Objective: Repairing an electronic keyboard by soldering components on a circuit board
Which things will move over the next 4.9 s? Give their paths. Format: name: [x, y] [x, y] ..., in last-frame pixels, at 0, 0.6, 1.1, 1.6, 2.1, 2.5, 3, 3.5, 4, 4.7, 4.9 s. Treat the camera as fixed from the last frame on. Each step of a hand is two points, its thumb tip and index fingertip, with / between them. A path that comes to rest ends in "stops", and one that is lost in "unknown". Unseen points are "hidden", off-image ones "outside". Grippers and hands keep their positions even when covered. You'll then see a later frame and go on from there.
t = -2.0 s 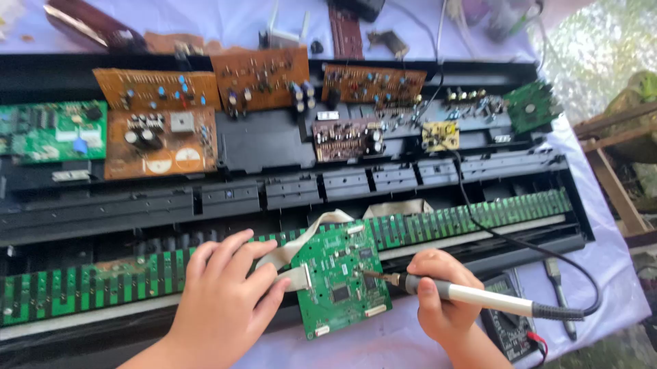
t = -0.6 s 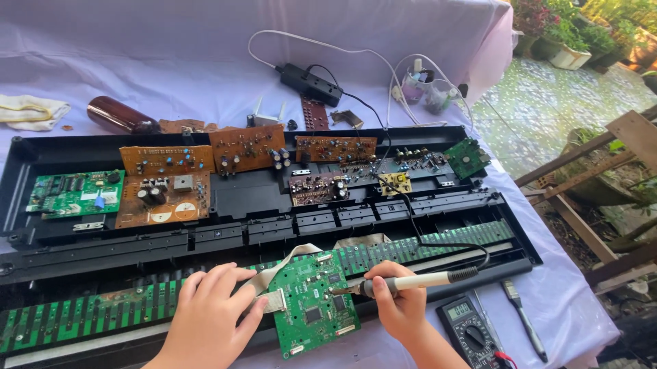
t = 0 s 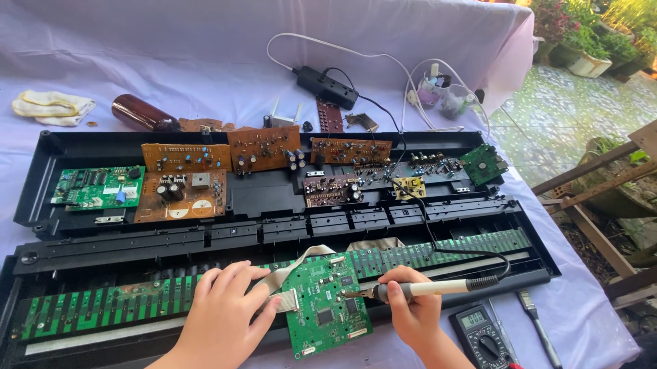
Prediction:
white and grey soldering iron: [423, 289] [422, 293] [420, 294] [423, 294] [422, 292] [422, 297] [419, 303] [418, 307] [438, 288] stops
right hand: [393, 282]/[383, 284] [392, 286]/[382, 286] [390, 288]/[382, 288] [390, 286]/[381, 287] [390, 284]/[381, 285] [388, 287]/[381, 285] [385, 292]/[378, 288] [384, 293]/[378, 290] [406, 279]/[396, 279] [408, 278]/[399, 276] [409, 277]/[401, 273]

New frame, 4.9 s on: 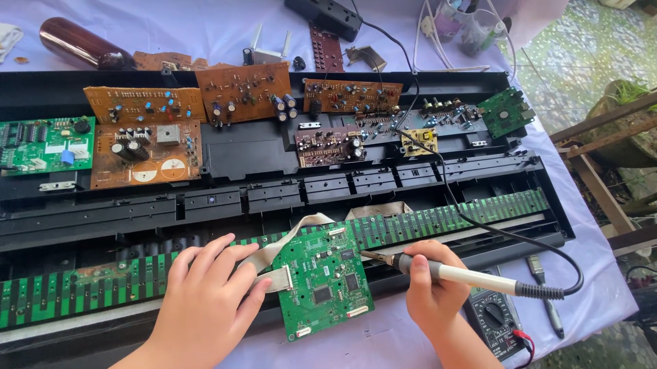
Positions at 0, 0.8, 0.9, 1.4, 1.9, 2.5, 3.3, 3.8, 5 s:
white and grey soldering iron: [457, 275] [448, 303] [443, 302] [430, 307] [441, 303] [449, 296] [454, 297] [456, 303] [458, 309]
right hand: [420, 259]/[409, 253] [410, 281]/[401, 271] [402, 281]/[395, 270] [389, 284]/[386, 271] [400, 280]/[395, 270] [407, 277]/[400, 274] [413, 276]/[406, 275] [412, 282]/[407, 282] [413, 289]/[407, 287]

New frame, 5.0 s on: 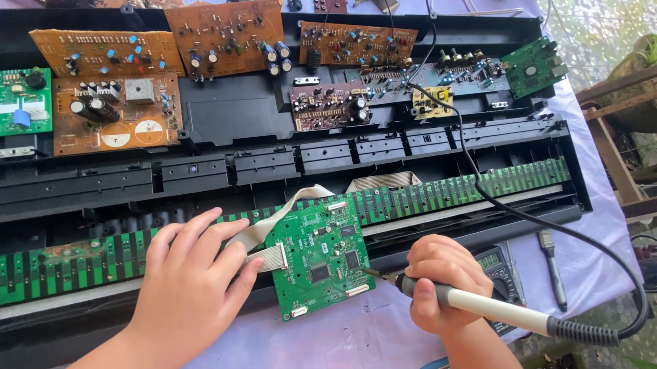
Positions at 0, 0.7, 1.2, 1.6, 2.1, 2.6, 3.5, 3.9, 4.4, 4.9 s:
white and grey soldering iron: [472, 303] [458, 306] [458, 305] [465, 301] [460, 293] [462, 291] [455, 290] stops
right hand: [422, 280]/[414, 274] [406, 283]/[399, 270] [407, 282]/[400, 272] [415, 280]/[406, 273] [410, 266]/[404, 261] [413, 267]/[404, 260] [404, 270]/[398, 257] stops

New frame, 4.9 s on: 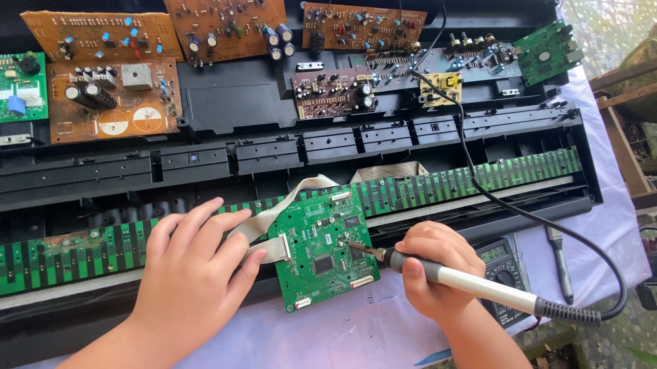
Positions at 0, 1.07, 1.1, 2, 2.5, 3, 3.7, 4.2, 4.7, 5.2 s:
white and grey soldering iron: [462, 282] [465, 281] [465, 281] [469, 267] [474, 266] [439, 252] [408, 209] [405, 221] [400, 213] [400, 213]
right hand: [409, 259]/[403, 249] [414, 255]/[408, 247] [413, 255]/[407, 247] [424, 243]/[413, 241] [425, 260]/[410, 248] [404, 258]/[380, 236] [374, 223]/[357, 218] [364, 227]/[351, 224] [363, 226]/[351, 219] [363, 222]/[352, 213]

